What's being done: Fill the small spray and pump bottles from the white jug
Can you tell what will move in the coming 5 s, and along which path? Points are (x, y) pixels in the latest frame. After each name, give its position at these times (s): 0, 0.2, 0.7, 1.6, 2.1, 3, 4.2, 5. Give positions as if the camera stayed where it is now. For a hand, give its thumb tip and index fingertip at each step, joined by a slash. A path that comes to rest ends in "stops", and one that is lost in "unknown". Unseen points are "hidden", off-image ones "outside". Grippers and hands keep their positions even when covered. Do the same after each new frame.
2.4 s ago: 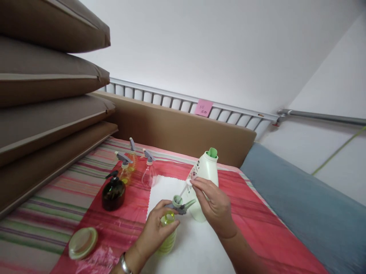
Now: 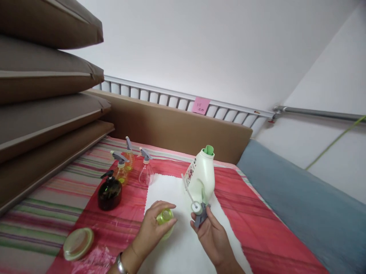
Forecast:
yellow-green clear bottle: (165, 224) (170, 229) (173, 233) (173, 231) (168, 226) (170, 221) (168, 222) (164, 223)
grey and green spray head with tube: (199, 213) (199, 217) (189, 211) (188, 211) (192, 209) (214, 194) (171, 201) (172, 205)
left hand: (175, 218)/(177, 207) (181, 231)/(184, 216) (184, 235)/(188, 215) (182, 231)/(185, 216) (179, 227)/(181, 210) (181, 222)/(180, 209) (182, 228)/(176, 211) (177, 232)/(171, 209)
right hand: (206, 205)/(201, 204) (204, 208)/(199, 207) (194, 205)/(192, 202) (192, 207)/(189, 199) (198, 203)/(197, 200) (212, 196)/(212, 195) (170, 205)/(171, 207) (166, 216)/(167, 206)

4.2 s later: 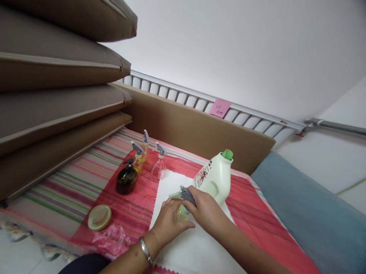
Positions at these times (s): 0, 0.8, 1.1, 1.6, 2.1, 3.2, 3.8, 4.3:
grey and green spray head with tube: (187, 196) (186, 200) (189, 198) (189, 198) (188, 199) (184, 203) stops
left hand: (194, 224)/(189, 207) (188, 227)/(183, 204) (189, 225)/(184, 204) (185, 220)/(184, 205) (184, 220)/(183, 206) (190, 229)/(184, 203) stops
right hand: (186, 200)/(187, 202) (180, 210)/(181, 200) (182, 209)/(182, 198) (180, 207)/(182, 196) (179, 207)/(181, 200) (182, 209)/(168, 191) (184, 213)/(168, 191) (186, 213)/(172, 188)

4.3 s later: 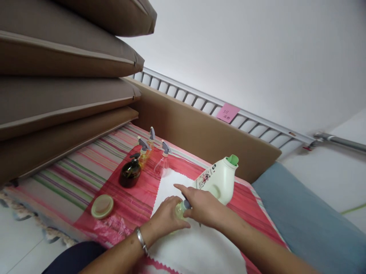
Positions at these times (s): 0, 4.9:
yellow-green clear bottle: (179, 212) (249, 196)
grey and green spray head with tube: (188, 204) (264, 186)
left hand: (189, 228)/(184, 203) (180, 225)/(180, 213)
right hand: (188, 212)/(175, 186) (244, 152)/(242, 148)

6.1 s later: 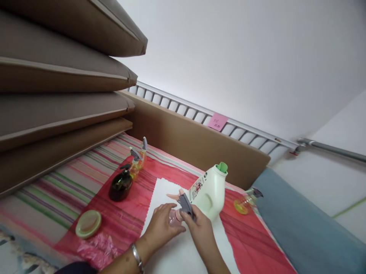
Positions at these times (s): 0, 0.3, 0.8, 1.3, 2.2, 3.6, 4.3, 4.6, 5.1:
pink clear bottle: (174, 218) (173, 221) (172, 223) (174, 222) (176, 223) (172, 221) (173, 227) (175, 235) (172, 240)
grey and pink spray head with tube: (185, 205) (183, 206) (181, 207) (186, 209) (187, 207) (247, 214) (202, 217) (187, 201) (170, 202)
left hand: (183, 227)/(178, 206) (180, 227)/(178, 212) (179, 226)/(180, 208) (180, 229)/(179, 209) (182, 235)/(179, 211) (180, 229)/(180, 211) (179, 239)/(182, 222) (186, 243)/(187, 230) (183, 231)/(185, 220)
right hand: (182, 211)/(182, 214) (177, 214)/(179, 213) (178, 211)/(188, 193) (178, 209)/(190, 192) (195, 209)/(184, 205) (251, 210)/(249, 200) (202, 210)/(199, 205) (187, 197)/(185, 195) (173, 198)/(169, 192)

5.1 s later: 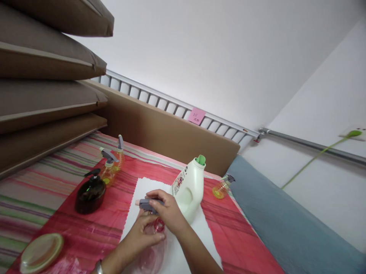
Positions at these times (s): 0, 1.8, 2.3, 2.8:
pink clear bottle: (154, 242) (154, 223) stops
white jug with green spout: (189, 189) hidden hidden (215, 243)
left hand: (164, 233)/(166, 220) (164, 225)/(164, 213) (165, 227)/(165, 214) (166, 229)/(166, 215)

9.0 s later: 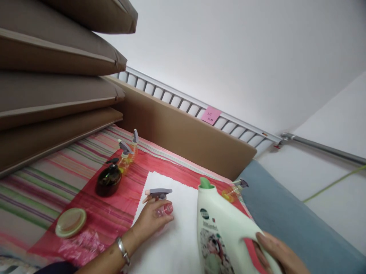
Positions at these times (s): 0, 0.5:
white jug with green spout: (229, 236) (200, 181)
right hand: (253, 226)/(262, 254) (206, 180)/(208, 186)

